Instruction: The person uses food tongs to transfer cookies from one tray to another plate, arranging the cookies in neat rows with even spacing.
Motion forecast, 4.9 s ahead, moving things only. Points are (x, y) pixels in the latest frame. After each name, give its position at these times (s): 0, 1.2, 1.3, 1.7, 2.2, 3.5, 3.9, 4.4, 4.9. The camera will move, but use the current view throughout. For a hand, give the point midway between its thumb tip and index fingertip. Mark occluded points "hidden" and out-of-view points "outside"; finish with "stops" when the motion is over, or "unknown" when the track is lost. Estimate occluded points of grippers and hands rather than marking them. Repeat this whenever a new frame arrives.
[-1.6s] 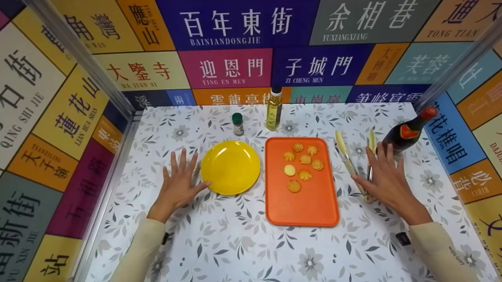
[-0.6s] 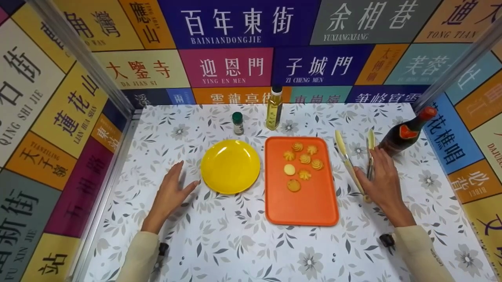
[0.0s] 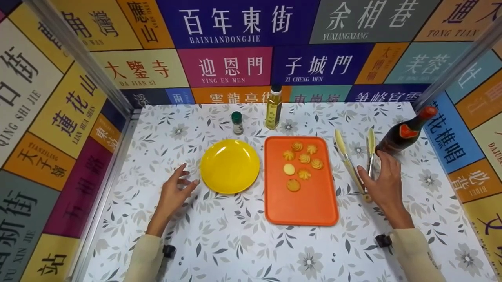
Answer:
metal tongs with yellow tips: (358, 162) (358, 162) (358, 162) (358, 161) (358, 160) (354, 154) (348, 155) (340, 158) (334, 158)
left hand: (198, 169) (210, 166) stops
right hand: (372, 156) (366, 160) (365, 160) (364, 163) (364, 161) (361, 160) (358, 160) (352, 162) (347, 161)

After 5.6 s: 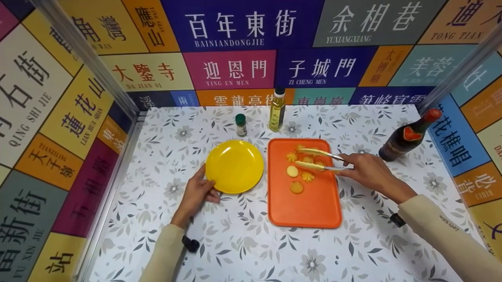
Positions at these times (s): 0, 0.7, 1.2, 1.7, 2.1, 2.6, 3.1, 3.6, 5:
metal tongs with yellow tips: (327, 161) (321, 160) (319, 159) (318, 158) (317, 158) (317, 159) (312, 157) (305, 154) (280, 149)
star-shaped cookie: (293, 157) (293, 157) (293, 157) (291, 156) (290, 156) (290, 156) (286, 153) (279, 150) (254, 149)
right hand: (342, 163) (335, 161) (333, 159) (332, 157) (330, 157) (329, 157) (329, 160) (320, 156) (293, 149)

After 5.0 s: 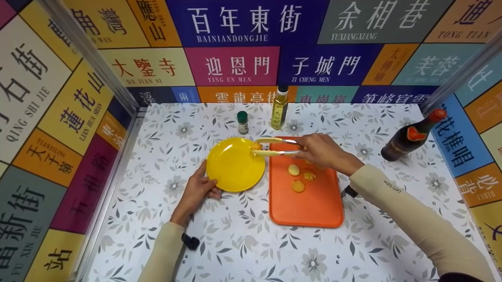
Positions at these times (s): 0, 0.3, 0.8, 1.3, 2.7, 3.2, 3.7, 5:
metal tongs with yellow tips: (282, 147) (275, 147) (267, 150) (262, 151) (250, 153) (250, 154) (259, 153) (298, 149)
star-shaped cookie: (256, 146) (249, 148) (241, 151) (236, 152) (226, 155) stops
right hand: (296, 148) (286, 144) (279, 151) (274, 153) (260, 151) (261, 152) (273, 155) (308, 147)

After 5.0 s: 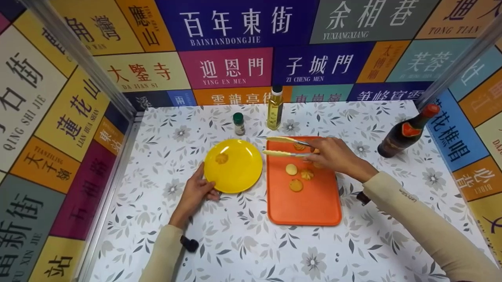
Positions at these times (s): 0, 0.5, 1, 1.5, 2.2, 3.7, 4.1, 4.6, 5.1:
metal tongs with yellow tips: (294, 148) (304, 144) (314, 141) (325, 141) stops
right hand: (304, 146) (318, 144) (329, 143) (338, 142) (342, 145) (339, 142) stops

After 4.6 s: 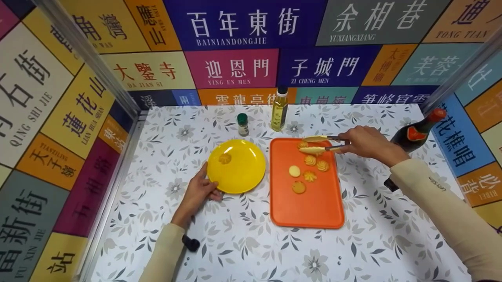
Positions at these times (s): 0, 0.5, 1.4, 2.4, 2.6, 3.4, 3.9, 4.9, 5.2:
metal tongs with yellow tips: (327, 144) (327, 144) (318, 146) (301, 149) (299, 150) (287, 152) (277, 154) (266, 156) (265, 155)
round swirl cookie: (304, 145) (303, 143) (293, 144) (276, 148) (273, 149) (261, 152) (253, 156) (243, 158) (241, 158)
right hand: (342, 145) (341, 145) (334, 147) (316, 150) (315, 151) (303, 154) (289, 154) (277, 154) (275, 155)

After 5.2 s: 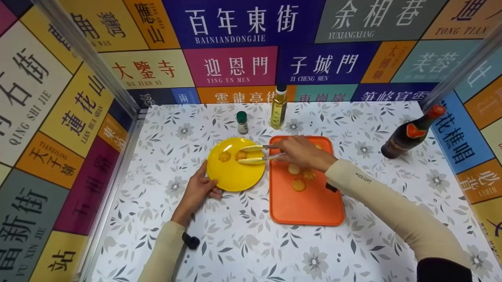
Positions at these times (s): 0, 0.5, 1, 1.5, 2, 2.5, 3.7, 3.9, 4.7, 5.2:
metal tongs with yellow tips: (264, 153) (263, 153) (262, 153) (263, 151) (283, 146) (299, 142) (331, 143) (335, 145) (339, 152) (340, 154)
right hand: (275, 152) (273, 152) (273, 152) (275, 152) (293, 144) (313, 142) (346, 144) (350, 147) (354, 153) (354, 155)

